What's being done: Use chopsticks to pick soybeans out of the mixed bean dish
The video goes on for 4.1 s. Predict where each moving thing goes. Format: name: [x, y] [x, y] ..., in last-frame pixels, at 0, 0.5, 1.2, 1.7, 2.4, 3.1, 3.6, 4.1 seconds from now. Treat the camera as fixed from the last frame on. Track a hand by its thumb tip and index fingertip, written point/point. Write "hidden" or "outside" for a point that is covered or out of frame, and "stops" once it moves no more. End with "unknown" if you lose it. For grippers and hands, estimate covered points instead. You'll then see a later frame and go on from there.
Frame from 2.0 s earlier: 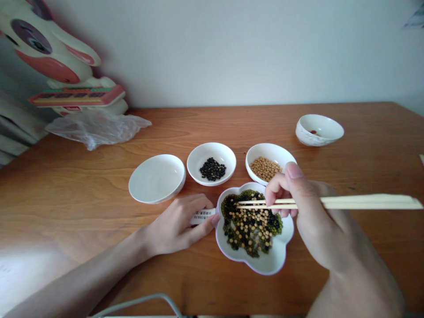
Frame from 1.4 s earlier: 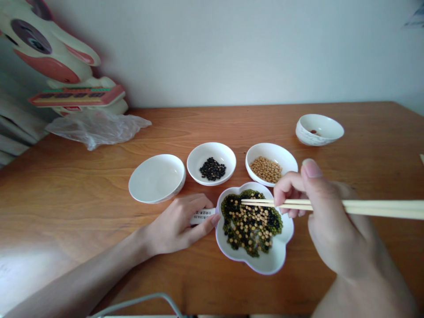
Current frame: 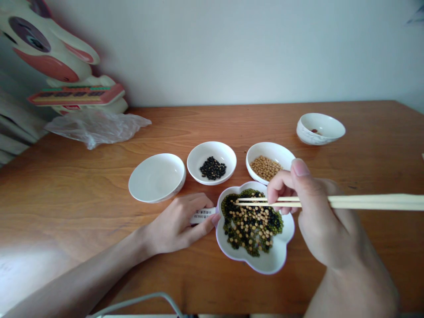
pair of pale wooden chopsticks: [333, 202] [345, 205] [361, 209] [352, 204] [344, 183] [347, 209] [355, 207] [362, 184]

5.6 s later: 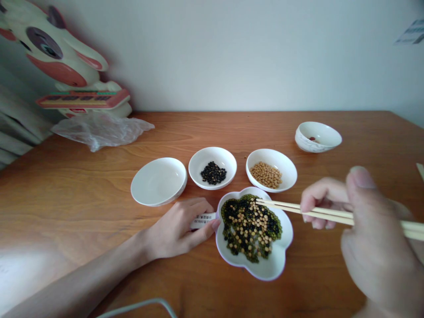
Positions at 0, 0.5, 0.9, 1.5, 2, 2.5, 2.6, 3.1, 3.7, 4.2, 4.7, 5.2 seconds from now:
pair of pale wooden chopsticks: [354, 219] [345, 210] [350, 210] [348, 214] [356, 214] [347, 199] [341, 208] [350, 211] [356, 216] [353, 198] [352, 215] [343, 210]
right hand: [349, 177]/[308, 216] [311, 173]/[289, 211] [316, 174]/[292, 212] [309, 180]/[290, 215] [316, 176]/[293, 215] outside/[343, 196] outside/[337, 204] [317, 173]/[289, 208] [345, 174]/[304, 209] outside/[348, 197] [314, 178]/[293, 218] [305, 178]/[287, 216]

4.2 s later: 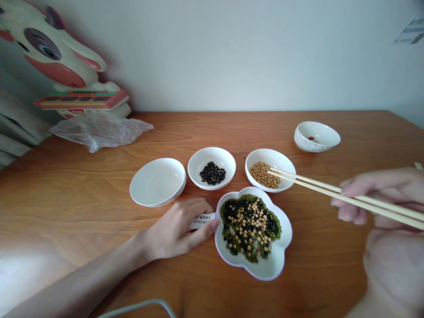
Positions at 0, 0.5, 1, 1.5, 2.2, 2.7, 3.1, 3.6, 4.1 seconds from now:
pair of pale wooden chopsticks: [354, 197] [354, 214] [344, 209] [359, 213] [343, 211] stops
right hand: outside/[350, 196] [315, 178]/[294, 217] [306, 177]/[288, 216] [317, 175]/[293, 214] [308, 175]/[287, 211] [299, 177]/[285, 212] [303, 177]/[286, 211] stops

